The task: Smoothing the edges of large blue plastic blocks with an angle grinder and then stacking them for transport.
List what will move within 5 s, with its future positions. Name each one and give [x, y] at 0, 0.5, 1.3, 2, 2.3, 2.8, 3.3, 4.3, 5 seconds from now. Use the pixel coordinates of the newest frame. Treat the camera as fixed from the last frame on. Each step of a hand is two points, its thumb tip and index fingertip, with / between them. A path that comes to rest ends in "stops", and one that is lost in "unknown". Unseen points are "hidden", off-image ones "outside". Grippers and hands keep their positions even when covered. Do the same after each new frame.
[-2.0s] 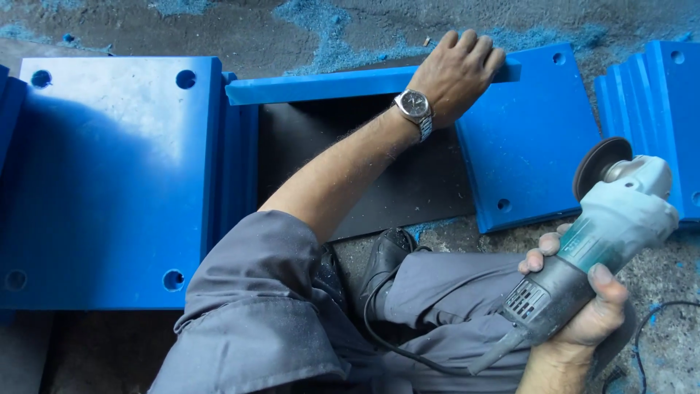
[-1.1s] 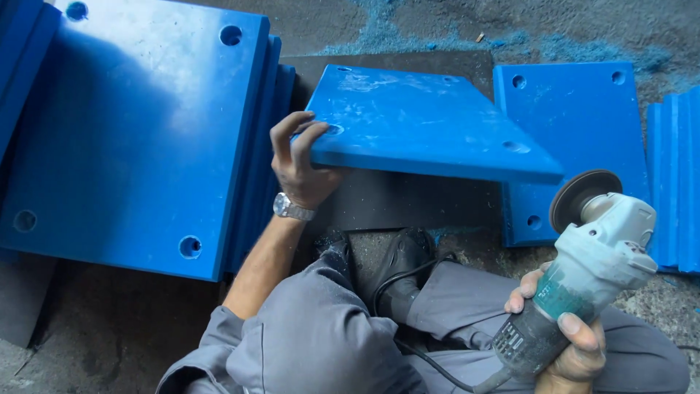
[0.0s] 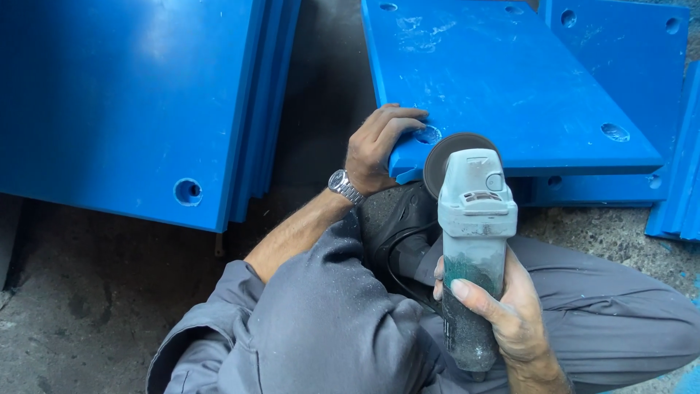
blue plastic block with four holes: [498, 88] [498, 86] [498, 85] [495, 83] [493, 84] [493, 84] [496, 81] [503, 68] [510, 27]
angle grinder: [474, 246] [477, 244] [466, 240] [463, 241] [478, 248] [489, 250] [475, 250] [549, 226] [567, 173]
left hand: [433, 167]/[421, 124] [435, 169]/[423, 121] [438, 167]/[422, 119] [439, 167]/[423, 117] [440, 167]/[423, 115] [442, 167]/[424, 115] [443, 168]/[425, 114] [414, 90]/[397, 57] [425, 54]/[412, 15]
right hand: [460, 286]/[457, 238] [462, 282]/[459, 235] [450, 277]/[451, 235] [447, 277]/[450, 237] [457, 282]/[461, 238] [468, 283]/[470, 239] [457, 287]/[458, 243] [516, 286]/[529, 208] [521, 230]/[540, 153]

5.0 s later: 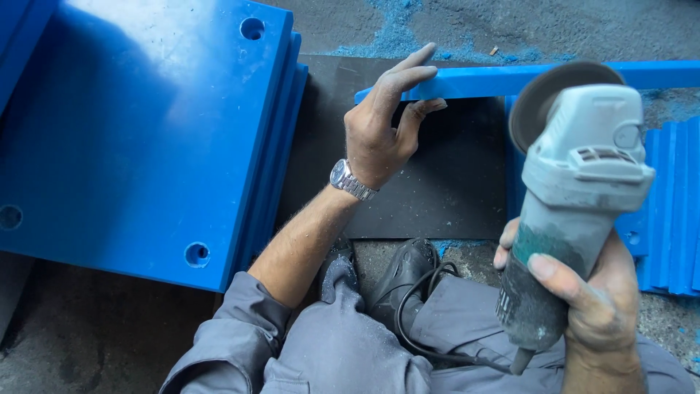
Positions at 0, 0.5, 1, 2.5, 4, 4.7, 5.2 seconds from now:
blue plastic block with four holes: [509, 82] [593, 80] [598, 80] [583, 82] [578, 82] [489, 85] [505, 86]
angle grinder: [569, 208] [530, 153] [535, 160] [527, 172] [522, 173] [540, 148] [596, 48]
left hand: [434, 102]/[424, 71] [430, 102]/[428, 98] [417, 97]/[418, 66] [418, 98]/[420, 67] [420, 95]/[419, 66] [422, 96]/[426, 68] [422, 98]/[428, 69]
right hand: [532, 260]/[541, 190] [501, 212]/[513, 151] [504, 214]/[518, 157] [495, 224]/[508, 168] [487, 225]/[504, 169] [502, 200]/[515, 148] [570, 85]/[555, 59]

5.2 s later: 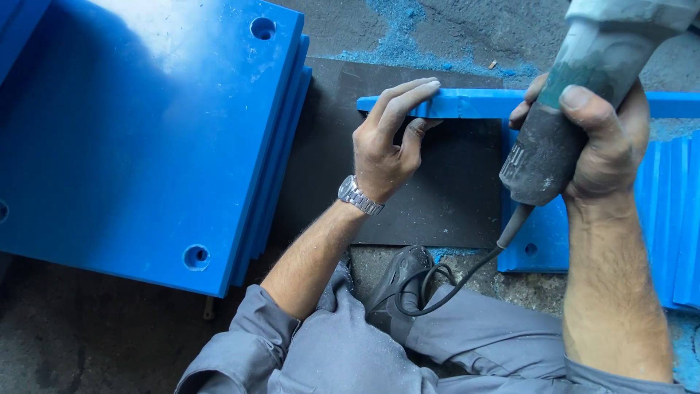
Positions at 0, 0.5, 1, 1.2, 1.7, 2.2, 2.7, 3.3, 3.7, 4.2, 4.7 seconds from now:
blue plastic block with four holes: [503, 104] [508, 104] [511, 109] [509, 112] [506, 111] [550, 108] [485, 110] [519, 125] [510, 124] stops
angle grinder: [591, 71] [590, 72] [586, 78] [581, 82] [580, 96] [502, 204] [538, 204] [529, 260] [511, 265] [517, 261] [518, 267]
small blue plastic offcut: hidden hidden [382, 137] [360, 102] stops
left hand: [422, 114]/[429, 87] [475, 135]/[465, 97] [432, 153]/[416, 129] [440, 148]/[419, 99] [413, 120]/[418, 89] [416, 119]/[419, 87] [416, 118]/[422, 88] [414, 152]/[426, 122] [423, 172]/[431, 138] stops
right hand: [567, 106]/[551, 80] [582, 99]/[556, 72] [579, 103]/[552, 74] [575, 106]/[548, 78] [571, 128]/[538, 103] [487, 241]/[490, 187] [513, 240]/[507, 196] [535, 296]/[509, 256] [515, 293]/[496, 261] [516, 291]/[503, 261] [516, 296]/[505, 264]

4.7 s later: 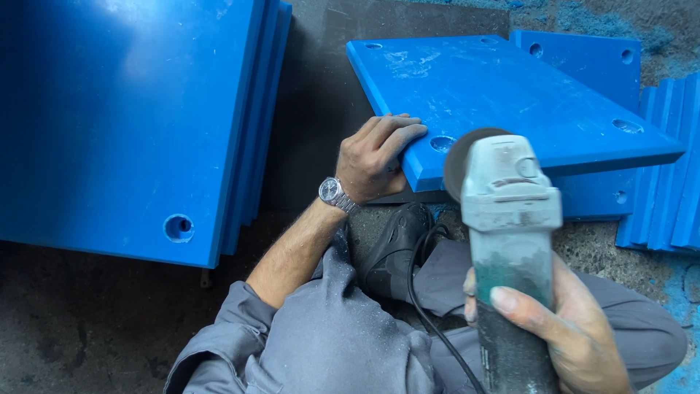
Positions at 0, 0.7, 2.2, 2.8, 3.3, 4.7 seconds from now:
blue plastic block with four holes: [505, 102] [523, 38] [497, 37] [502, 44] [500, 48] [497, 53]
angle grinder: [510, 257] [678, 254] outside outside outside [566, 11]
left hand: [414, 160]/[422, 127] [399, 48]/outside [504, 103]/[511, 39] [501, 100]/[511, 49] [499, 106]/[511, 52] [496, 110]/[506, 60]
right hand: [506, 289]/[497, 253] outside/[688, 191] [581, 4]/outside [593, 9]/outside [597, 17]/outside [585, 28]/outside

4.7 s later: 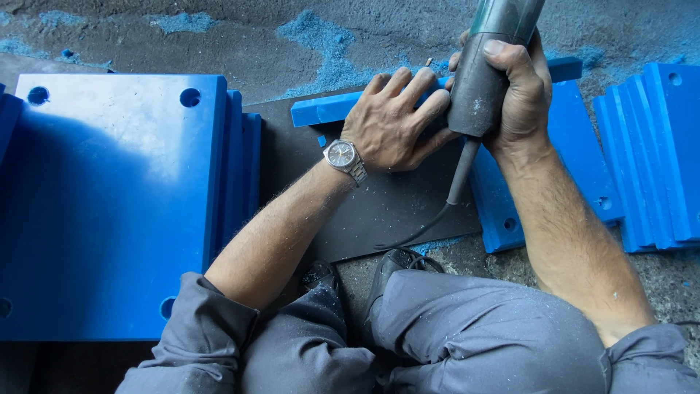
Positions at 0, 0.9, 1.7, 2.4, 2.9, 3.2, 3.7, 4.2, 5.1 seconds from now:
blue plastic block with four holes: [437, 88] [425, 89] [448, 74] [453, 123] [407, 155] [392, 174] [389, 165] [385, 158] [334, 172]
angle grinder: [499, 35] [602, 261] [565, 268] [576, 276] stops
left hand: [451, 133]/[447, 91] [420, 101]/[423, 59] [389, 103]/[405, 61] [413, 149]/[439, 122] [412, 217]/[418, 195] [385, 220]/[374, 198] [345, 204]/[346, 188] [332, 199]/[308, 192] [266, 280]/[263, 282]
right hand: [493, 58]/[488, 20] [565, 284]/[631, 277] [536, 289]/[590, 284] [649, 260]/[649, 252] [475, 206]/[458, 200] [443, 236]/[433, 237] [440, 235]/[433, 249] [451, 210]/[460, 217] [429, 211]/[429, 214]

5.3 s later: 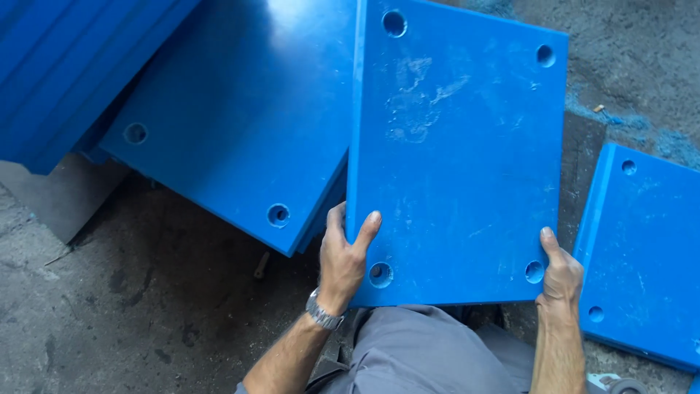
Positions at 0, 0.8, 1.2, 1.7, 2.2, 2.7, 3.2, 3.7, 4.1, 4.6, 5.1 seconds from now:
blue plastic block with four holes: [459, 155] [355, 131] [328, 101] [321, 102] [309, 102] [311, 101] [358, 104] [310, 119] [313, 115] [353, 153] [354, 157]
left hand: [375, 220]/[355, 208] [232, 260]/[232, 245] [209, 218]/[198, 204] [205, 188]/[175, 172] [230, 182]/[164, 179] [231, 174]/[163, 173] [292, 228]/[236, 173] [263, 246]/[222, 214] [245, 231]/[167, 215] [207, 216]/[171, 204] [213, 199]/[184, 189]
right hand: [543, 233]/[533, 234] [432, 215]/[450, 212] [378, 198]/[386, 200] [392, 198]/[391, 203] [375, 205]/[380, 202] [379, 188]/[384, 190] [501, 141]/[484, 127] [549, 200]/[507, 182] [448, 132]/[453, 135] [476, 231]/[466, 213] [480, 193]/[475, 177]

